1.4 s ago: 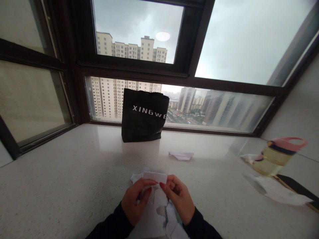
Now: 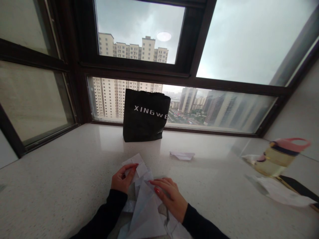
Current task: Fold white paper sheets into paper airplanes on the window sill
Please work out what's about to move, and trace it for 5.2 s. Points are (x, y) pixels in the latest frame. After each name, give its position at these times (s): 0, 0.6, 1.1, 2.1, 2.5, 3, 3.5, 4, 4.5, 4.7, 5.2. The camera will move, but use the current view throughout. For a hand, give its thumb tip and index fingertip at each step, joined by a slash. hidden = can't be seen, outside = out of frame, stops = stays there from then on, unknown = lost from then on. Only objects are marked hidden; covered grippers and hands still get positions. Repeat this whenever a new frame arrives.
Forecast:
stack of folded white paper squares: (135, 165) (136, 165) (136, 166) (151, 177) (153, 177) (141, 168) (140, 168) (154, 181) (153, 178) (157, 177) (186, 169)
left hand: (135, 168)/(136, 166) (136, 169)/(138, 166) (136, 170)/(138, 166) (145, 181)/(154, 180) (152, 187)/(149, 168) (139, 176)/(143, 171) (141, 173)/(142, 169) (153, 189)/(146, 167) (148, 187)/(156, 185) (148, 183)/(153, 174) (144, 182)/(149, 177)
right hand: (156, 190)/(150, 184) (158, 186)/(152, 183) (164, 182)/(160, 177) (165, 188)/(159, 175) (164, 189)/(158, 177) (165, 182)/(161, 172) (164, 179)/(163, 172) (161, 185)/(163, 191) (160, 186)/(162, 189) (164, 178)/(168, 185) (190, 166)/(194, 171)

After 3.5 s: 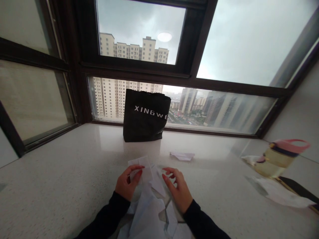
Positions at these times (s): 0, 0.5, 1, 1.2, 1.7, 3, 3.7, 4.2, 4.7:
stack of folded white paper squares: (140, 168) (154, 181) (154, 178) (157, 177) (186, 169) (187, 166) stops
white paper airplane: (158, 183) (158, 183) (158, 183) (158, 183) (158, 183) (153, 179) (161, 168) (146, 163) (146, 160)
large white paper airplane: (147, 213) (147, 213) (147, 213) (147, 213) (147, 213) (147, 213) (147, 213) (149, 209) (154, 190)
left hand: (141, 173)/(142, 169) (152, 189)/(146, 167) (148, 186)/(156, 185) (148, 183)/(153, 174) (144, 182)/(149, 177) (136, 177)/(141, 171) (146, 181)/(141, 164) (142, 175)/(139, 161) (141, 175)/(145, 170)
right hand: (164, 179)/(163, 172) (161, 185)/(163, 191) (160, 186)/(162, 189) (164, 178)/(167, 185) (190, 166)/(194, 172) (163, 181)/(165, 178) (162, 180)/(165, 184) (155, 194)/(156, 190) (165, 180)/(166, 185)

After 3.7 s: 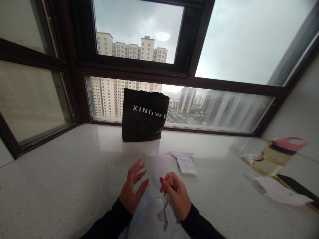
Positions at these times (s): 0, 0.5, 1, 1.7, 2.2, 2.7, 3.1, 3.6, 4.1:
white paper airplane: (159, 169) (145, 163) (144, 161) (149, 169) (146, 162) hidden hidden hidden hidden
large white paper airplane: (147, 214) (147, 211) (152, 191) (162, 184) (160, 183) stops
left hand: (145, 182)/(140, 165) (140, 176)/(138, 161) (140, 176)/(144, 170) (147, 183)/(150, 177) (139, 176)/(144, 168) (146, 201)/(152, 174) (152, 196)/(154, 177) (154, 194)/(155, 176) (154, 194)/(155, 176)
right hand: (161, 180)/(164, 185) (154, 194)/(155, 190) (164, 180)/(165, 185) (173, 174)/(172, 176) (167, 180)/(170, 171) (170, 181)/(169, 173) (169, 182)/(168, 173) (170, 181)/(169, 172) (169, 182)/(170, 170)

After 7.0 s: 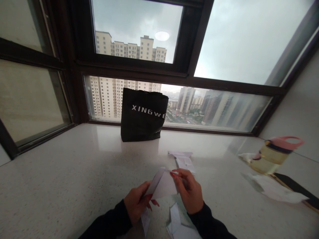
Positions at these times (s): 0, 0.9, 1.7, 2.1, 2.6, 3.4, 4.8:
large white paper airplane: (162, 184) (161, 190) (159, 194) (159, 195) (159, 195) (158, 184) (157, 185)
left hand: (155, 195)/(158, 185) (154, 193)/(161, 189) (152, 201)/(159, 189) (152, 198)/(159, 189) (156, 205)/(162, 190) (155, 199)/(158, 182) (155, 186)/(157, 197)
right hand: (175, 176)/(174, 173) (172, 187)/(164, 180) (168, 186)/(161, 180) (168, 186)/(161, 180) (166, 187)/(160, 182) (164, 177)/(168, 182) (163, 179)/(166, 183)

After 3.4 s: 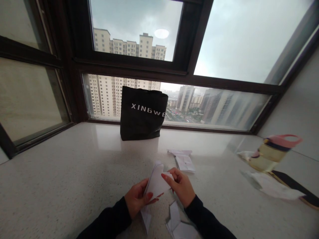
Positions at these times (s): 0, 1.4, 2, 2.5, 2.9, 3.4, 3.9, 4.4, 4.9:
large white paper airplane: (158, 183) (157, 183) (156, 182) (161, 194) (167, 200) (167, 196) (184, 181) (193, 182) (193, 183)
left hand: (155, 197)/(157, 180) (155, 184)/(156, 195) (153, 183)/(153, 197) (159, 195)/(160, 214) (166, 205)/(167, 227) (162, 207)/(165, 223) (150, 184)/(156, 202) (152, 186)/(157, 207) (152, 186)/(157, 207)
right hand: (163, 175)/(168, 180) (162, 177)/(166, 181) (162, 178)/(162, 179) (167, 192)/(164, 195) (173, 202)/(168, 202) (168, 191)/(161, 192) (186, 179)/(195, 184) (197, 182)/(201, 186) (199, 182)/(203, 187)

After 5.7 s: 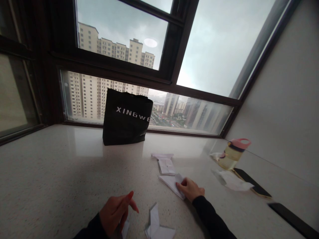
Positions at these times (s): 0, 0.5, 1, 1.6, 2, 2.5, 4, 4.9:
small folded white paper piece: (155, 220) (155, 220) (140, 194) (139, 191) (140, 187) (137, 189) (123, 176) (135, 191)
small folded white paper piece: (125, 229) (125, 229) (125, 229) (122, 190) (128, 186) (130, 193) hidden hidden
left hand: (133, 193)/(137, 214) (129, 186)/(134, 206) (128, 195)/(121, 196) (125, 182)/(124, 176) (130, 191)/(123, 188) (133, 202)/(135, 185) (120, 177)/(119, 176) (131, 192)/(133, 192)
right hand: (178, 183)/(182, 188) (169, 188)/(173, 185) (139, 190)/(148, 190) (142, 189)/(141, 183) (141, 190)/(146, 171) (140, 193)/(144, 175) (123, 234)/(125, 218) (136, 197)/(133, 202)

